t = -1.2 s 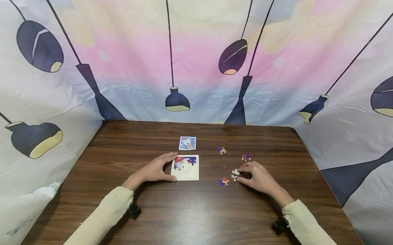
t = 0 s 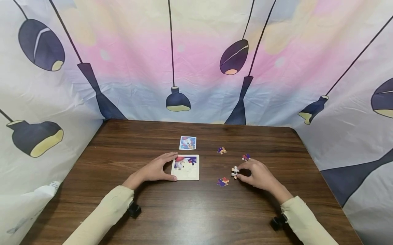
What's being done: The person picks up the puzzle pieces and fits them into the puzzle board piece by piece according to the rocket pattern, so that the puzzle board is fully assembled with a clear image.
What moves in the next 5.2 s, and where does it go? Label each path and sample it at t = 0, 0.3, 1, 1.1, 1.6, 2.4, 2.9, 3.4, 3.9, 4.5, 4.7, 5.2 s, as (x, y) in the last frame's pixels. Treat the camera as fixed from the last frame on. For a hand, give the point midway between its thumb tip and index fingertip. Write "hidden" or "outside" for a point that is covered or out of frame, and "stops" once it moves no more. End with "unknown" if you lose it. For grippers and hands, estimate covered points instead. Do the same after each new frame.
white puzzle piece: (235, 171) (230, 167) (210, 164) (207, 163) (195, 163) (186, 165) stops
right hand: (232, 173) (227, 168) (207, 165) (204, 165) (192, 164) (183, 166) (181, 167) (180, 166) (180, 167) (194, 160) (201, 159) (222, 162)

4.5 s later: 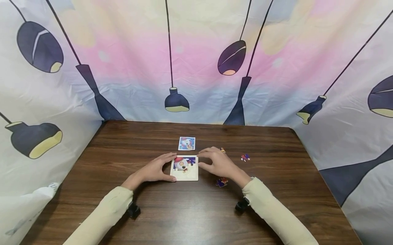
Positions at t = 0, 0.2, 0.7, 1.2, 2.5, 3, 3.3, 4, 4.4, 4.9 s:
red and purple puzzle piece: (246, 157) (246, 157) (246, 157) (246, 157) (245, 158) (246, 158) (246, 159) (246, 157) (240, 155) (225, 155)
right hand: (193, 161) (200, 160) (221, 162) (237, 162) (243, 159) (243, 158) (244, 159) (244, 158) (238, 156) (222, 156)

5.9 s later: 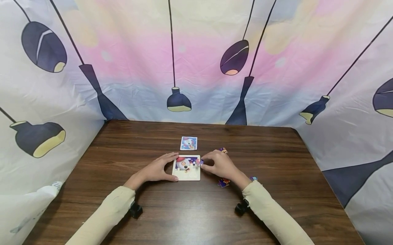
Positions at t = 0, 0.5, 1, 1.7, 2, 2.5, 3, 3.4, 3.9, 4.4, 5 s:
right hand: (196, 164) (191, 166) (189, 167) (190, 168) (194, 166) (217, 167) (240, 171) (249, 176) (250, 179) (249, 176) (249, 181)

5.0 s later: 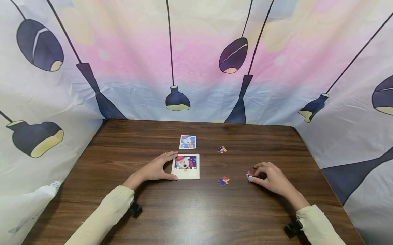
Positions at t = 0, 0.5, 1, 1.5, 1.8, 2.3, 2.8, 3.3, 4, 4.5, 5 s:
light blue and red puzzle piece: (250, 176) (250, 176) (247, 175) (232, 164) (220, 159) (196, 163) (185, 164) (179, 169) (178, 172) stops
right hand: (248, 180) (248, 177) (245, 176) (230, 165) (217, 161) (193, 163) (181, 165) (175, 170) (174, 171) stops

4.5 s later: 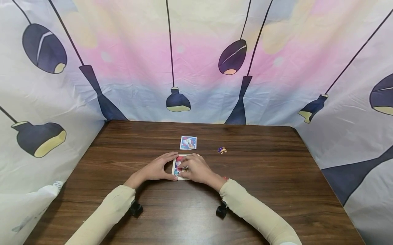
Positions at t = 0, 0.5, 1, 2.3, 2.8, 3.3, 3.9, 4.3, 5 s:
purple and orange puzzle piece: (223, 181) (223, 181) (223, 181) (223, 181) (223, 181) (224, 180) (223, 181) (223, 180) (216, 171)
right hand: (173, 173) (173, 173) (173, 174) (215, 172) (219, 178) (220, 180) (219, 181) (219, 181) (213, 172)

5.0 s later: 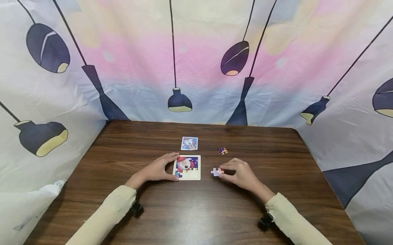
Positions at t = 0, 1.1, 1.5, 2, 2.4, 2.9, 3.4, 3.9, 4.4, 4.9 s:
purple and orange puzzle piece: (217, 172) (195, 170) (189, 172) (186, 174) stops
right hand: (214, 172) (190, 169) (185, 171) (182, 174) (182, 175) (182, 175) (182, 174) (182, 175) (184, 171) (205, 158)

